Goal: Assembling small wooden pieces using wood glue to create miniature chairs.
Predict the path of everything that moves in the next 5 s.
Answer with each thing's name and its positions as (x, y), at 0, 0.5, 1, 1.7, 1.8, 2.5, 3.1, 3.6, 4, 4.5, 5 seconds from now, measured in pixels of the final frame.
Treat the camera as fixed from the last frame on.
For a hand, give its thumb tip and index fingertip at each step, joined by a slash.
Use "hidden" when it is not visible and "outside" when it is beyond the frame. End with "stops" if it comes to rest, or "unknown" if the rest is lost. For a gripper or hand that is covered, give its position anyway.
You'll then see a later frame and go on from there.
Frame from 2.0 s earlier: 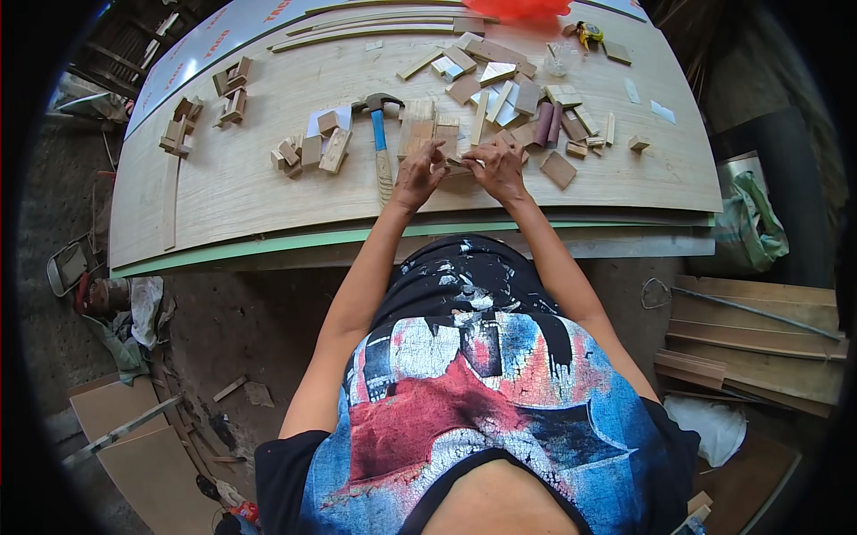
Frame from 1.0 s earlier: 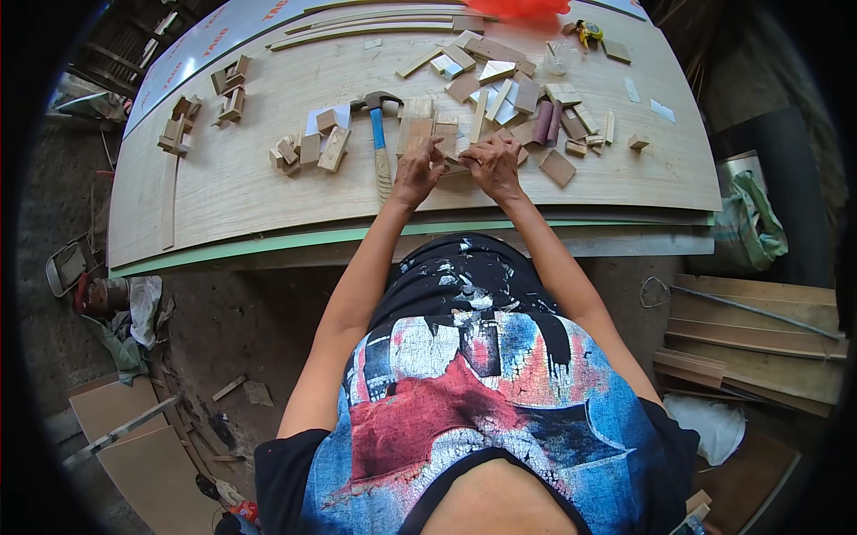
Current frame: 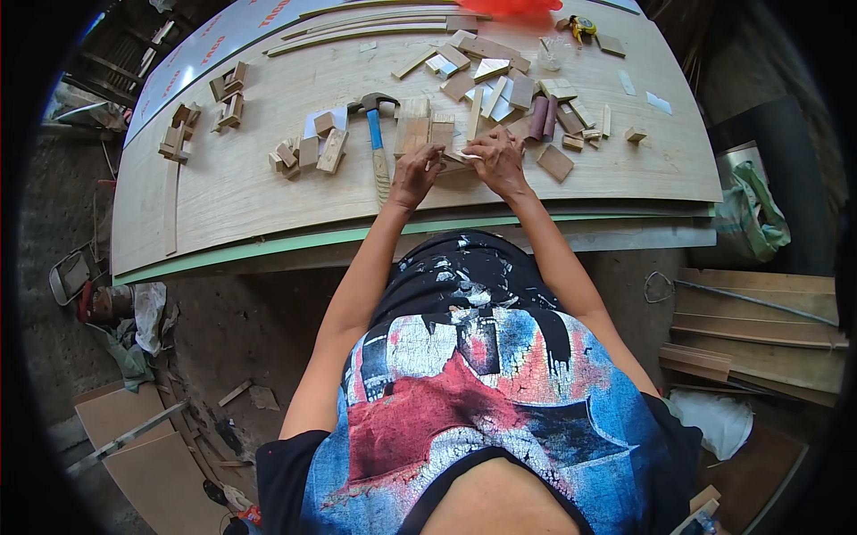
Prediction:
thin wooden strip: hidden hidden hidden hidden hidden hidden (466, 138) (466, 154) stops
right hand: (469, 162)/(465, 154) (464, 161)/(461, 157) (503, 149)/(496, 136) (491, 160)/(493, 139) (493, 158)/(496, 140) (470, 166)/(468, 159) (482, 139)/(482, 139) (486, 153)/(480, 152) (481, 157)/(477, 153) stops

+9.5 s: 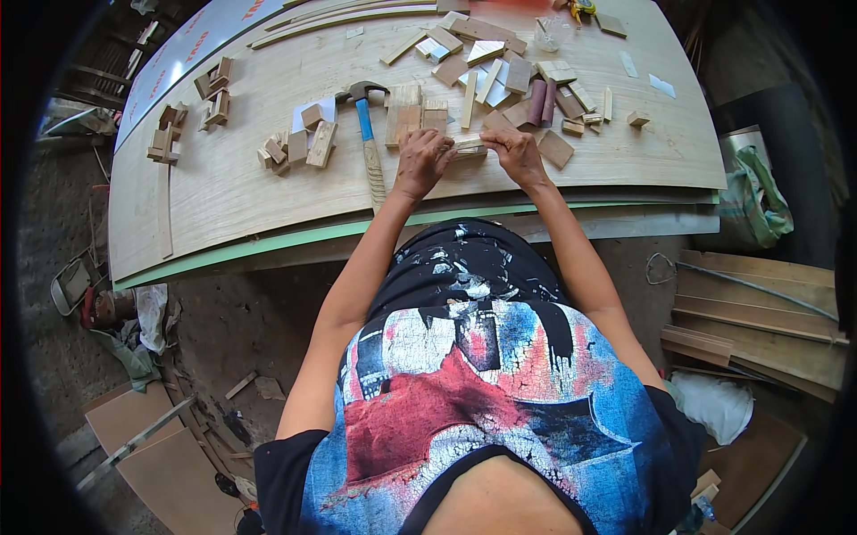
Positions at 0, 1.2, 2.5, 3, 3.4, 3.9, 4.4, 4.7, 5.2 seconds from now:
thin wooden strip: (467, 147) (467, 148) (465, 148) (465, 147) (464, 146) (464, 147) (466, 146) (464, 147) (450, 146)
left hand: (455, 152)/(450, 145) (455, 153)/(449, 145) (451, 153)/(447, 145) (452, 153)/(447, 146) (451, 156)/(447, 140) (451, 154)/(447, 145) (452, 153)/(446, 144) (453, 157)/(444, 139) (435, 155)/(430, 138)
right hand: (488, 144)/(484, 136) (489, 143)/(483, 136) (487, 144)/(482, 137) (486, 145)/(482, 137) (488, 147)/(484, 130) (487, 144)/(485, 134) (486, 144)/(484, 135) (486, 148)/(486, 130) (496, 135)/(497, 124)

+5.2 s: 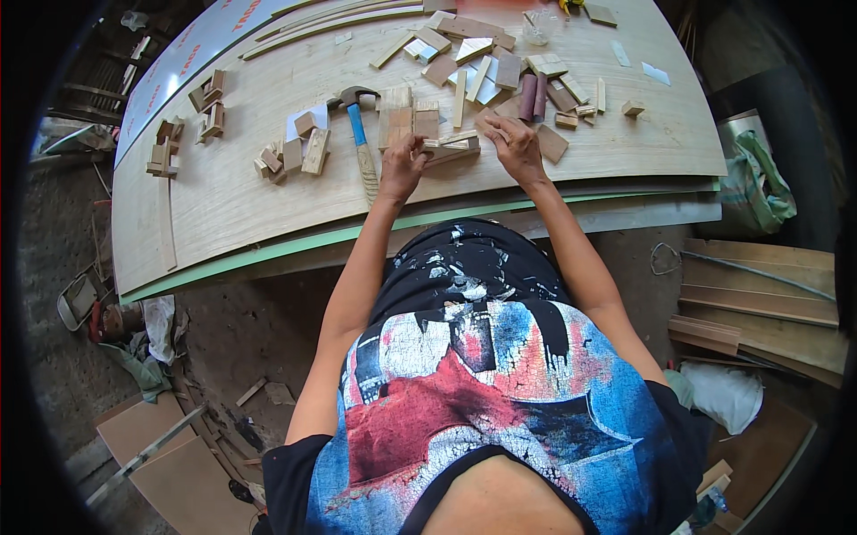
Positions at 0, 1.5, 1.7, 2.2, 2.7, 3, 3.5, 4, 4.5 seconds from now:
thin wooden strip: (457, 138) (457, 135) (456, 135) (457, 134) (464, 138) (469, 141) stops
left hand: (428, 155)/(423, 139) (427, 144)/(428, 131) (426, 145)/(427, 132) (426, 146)/(425, 134) (456, 149)/(452, 134) (470, 151)/(465, 141) stops
right hand: (488, 132)/(488, 121) (479, 139)/(474, 127) (478, 140)/(471, 129) (479, 142)/(472, 123) (476, 148)/(474, 129) (478, 152)/(477, 139) stops

